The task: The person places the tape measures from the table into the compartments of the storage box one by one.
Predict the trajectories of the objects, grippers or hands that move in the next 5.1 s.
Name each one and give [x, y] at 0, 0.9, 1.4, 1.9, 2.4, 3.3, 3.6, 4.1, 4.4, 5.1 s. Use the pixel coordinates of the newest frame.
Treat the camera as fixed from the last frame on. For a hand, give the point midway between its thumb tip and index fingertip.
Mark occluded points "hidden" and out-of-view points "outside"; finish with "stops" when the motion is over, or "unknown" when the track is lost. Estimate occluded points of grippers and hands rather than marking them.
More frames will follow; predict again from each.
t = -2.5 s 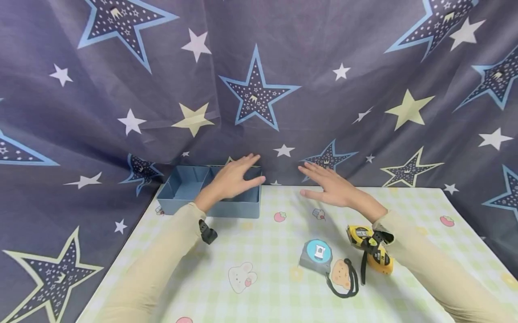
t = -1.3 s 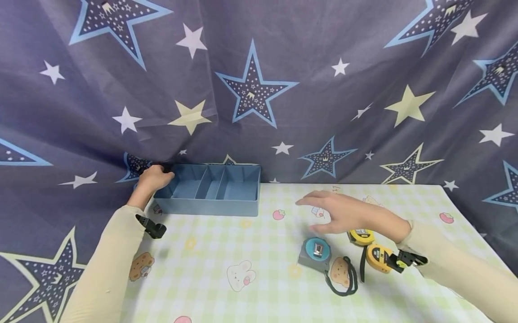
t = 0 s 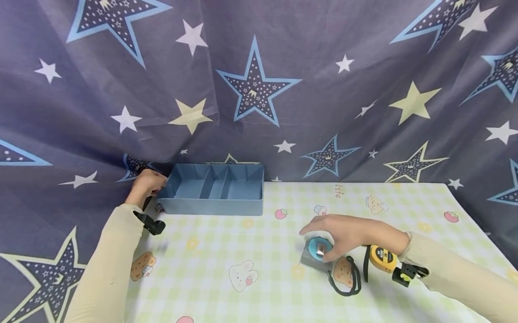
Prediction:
blue storage box with compartments: [213, 189] [242, 191] [258, 192] [267, 192] stops
left hand: [161, 184] [190, 186] [204, 186] [213, 186] [217, 183] stops
right hand: [304, 245] [306, 251] [306, 252] [304, 255] stops

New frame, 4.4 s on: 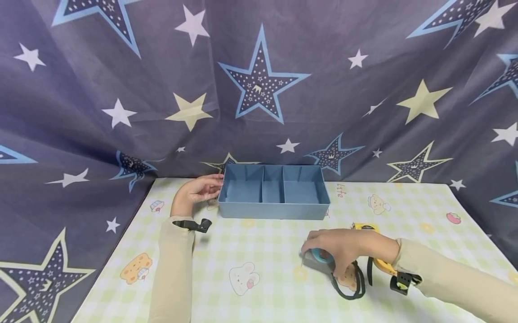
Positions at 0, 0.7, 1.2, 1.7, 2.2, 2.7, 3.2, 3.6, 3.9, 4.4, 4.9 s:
gray and teal tape measure: [319, 259] [318, 256] [318, 247] [320, 235] [318, 219] [317, 207] [315, 191] [308, 178] [305, 168] [291, 148] [273, 133]
right hand: [310, 264] [310, 261] [311, 250] [312, 239] [309, 223] [307, 211] [304, 196] [297, 183] [294, 173] [279, 152] [261, 138]

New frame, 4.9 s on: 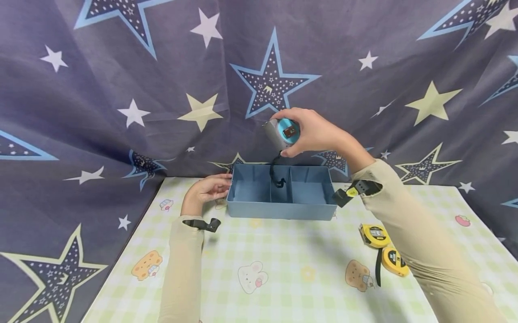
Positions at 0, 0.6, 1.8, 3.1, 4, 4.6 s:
gray and teal tape measure: [283, 133] [267, 134] [259, 158] [254, 173] [249, 176] [250, 178]
right hand: [271, 138] [253, 138] [249, 163] [246, 177] [242, 179] [243, 180]

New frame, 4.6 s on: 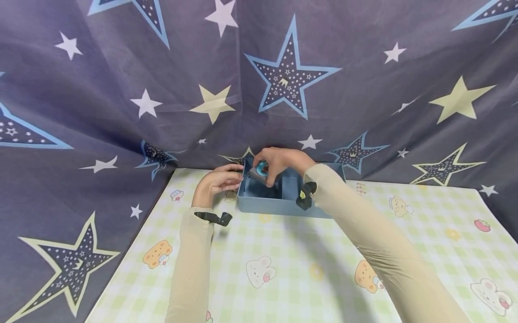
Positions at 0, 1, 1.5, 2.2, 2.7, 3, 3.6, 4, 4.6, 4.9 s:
gray and teal tape measure: [261, 173] [263, 176] [261, 180] [259, 183] [260, 184] stops
right hand: [253, 176] [257, 179] [255, 182] stops

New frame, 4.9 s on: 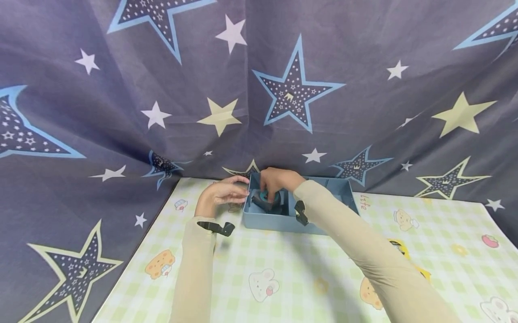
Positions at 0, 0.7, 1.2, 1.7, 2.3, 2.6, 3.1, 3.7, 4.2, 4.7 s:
right hand: [258, 197] [262, 199] [260, 198] [268, 191] [309, 172] [339, 179] [359, 205] [372, 233] [372, 242] [376, 246]

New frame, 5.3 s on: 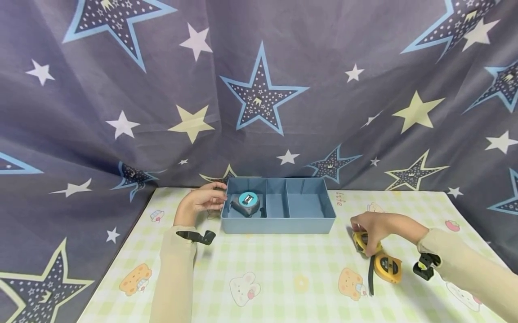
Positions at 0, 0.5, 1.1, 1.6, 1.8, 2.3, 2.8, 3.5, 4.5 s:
yellow tape measure with black strap: [366, 242] [365, 242] [362, 240] [362, 240] [361, 239] [360, 239] [358, 236] [358, 220] [352, 195]
right hand: [354, 243] [354, 243] [352, 242] [352, 242] [352, 241] [352, 241] [352, 240] [350, 223] [342, 198]

